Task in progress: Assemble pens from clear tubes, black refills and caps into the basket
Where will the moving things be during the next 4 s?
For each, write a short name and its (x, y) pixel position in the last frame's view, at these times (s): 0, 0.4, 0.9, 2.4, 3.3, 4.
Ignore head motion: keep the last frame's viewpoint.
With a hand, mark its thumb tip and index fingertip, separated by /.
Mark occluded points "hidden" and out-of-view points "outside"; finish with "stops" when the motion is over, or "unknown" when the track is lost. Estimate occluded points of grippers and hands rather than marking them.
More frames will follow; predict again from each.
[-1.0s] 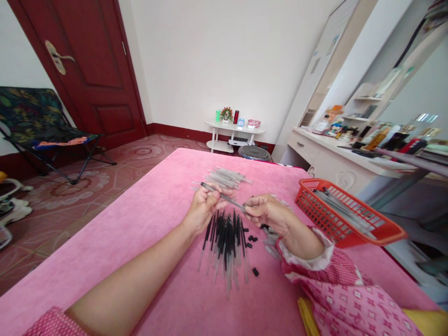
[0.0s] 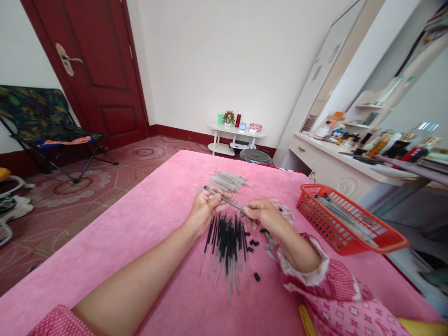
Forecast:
clear pen with black refill: (225, 199) (243, 194) (331, 198) hidden hidden hidden
left hand: (224, 195)/(222, 194) (220, 192)/(224, 195) (207, 186)/(212, 190) (208, 186)/(210, 190) (205, 186)/(207, 189) (210, 191)/(210, 188)
right hand: (240, 209)/(245, 221) (249, 204)/(250, 209) (325, 196)/(330, 198) (222, 233)/(218, 232) (206, 247)/(206, 251) (258, 187)/(261, 184)

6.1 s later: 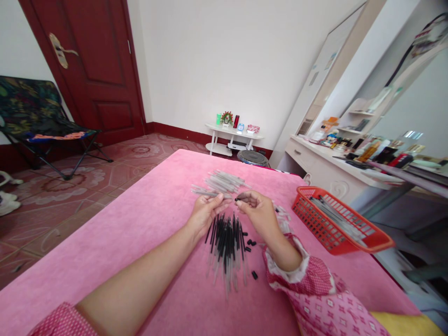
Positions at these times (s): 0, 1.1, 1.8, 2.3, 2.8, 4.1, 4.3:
clear pen cap: hidden hidden hidden hidden hidden (264, 220) (269, 191)
left hand: (224, 196)/(224, 196) (230, 201)/(226, 197) (229, 200)/(226, 198) (230, 200)/(228, 198) (231, 202)/(227, 198) (224, 201)/(230, 201) (228, 202)/(233, 205)
right hand: (238, 202)/(238, 199) (239, 201)/(238, 207) (238, 200)/(238, 209) (237, 202)/(238, 209) (239, 200)/(240, 216) (271, 226)/(269, 226) (269, 192)/(267, 188)

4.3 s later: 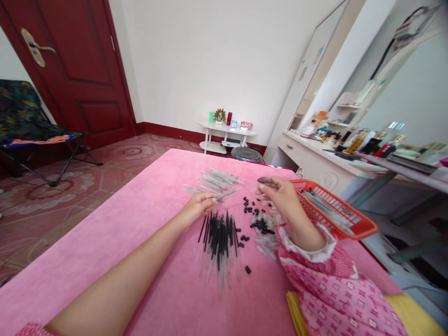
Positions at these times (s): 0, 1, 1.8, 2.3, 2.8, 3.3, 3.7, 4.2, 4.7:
clear pen tube: (206, 195) (222, 203) (222, 208) (314, 184) hidden hidden hidden hidden hidden
clear pen cap: (260, 187) (239, 199) (235, 209) hidden hidden hidden hidden hidden hidden
left hand: (219, 200)/(225, 202) (223, 204)/(224, 212) (223, 209)/(226, 208) (206, 190)/(215, 194) (195, 185)/(204, 189) (202, 188)/(207, 197) (213, 193)/(216, 195) (207, 190)/(209, 193) (207, 190)/(207, 191)
right hand: (260, 188)/(258, 183) (244, 199)/(243, 198) (234, 216)/(231, 217) (312, 188)/(315, 190) (256, 197)/(252, 196) (225, 199)/(223, 199) (229, 206)/(228, 204) (226, 222)/(234, 222) (225, 228)/(234, 231)

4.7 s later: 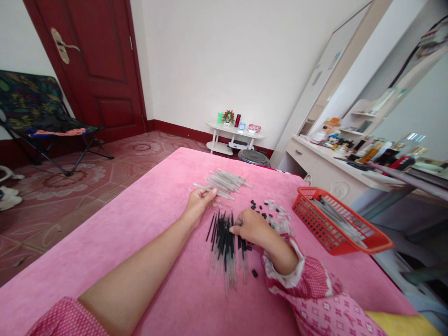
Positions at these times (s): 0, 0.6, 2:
right hand: (233, 230)/(241, 234) (237, 226)/(241, 229) (259, 215)/(251, 212)

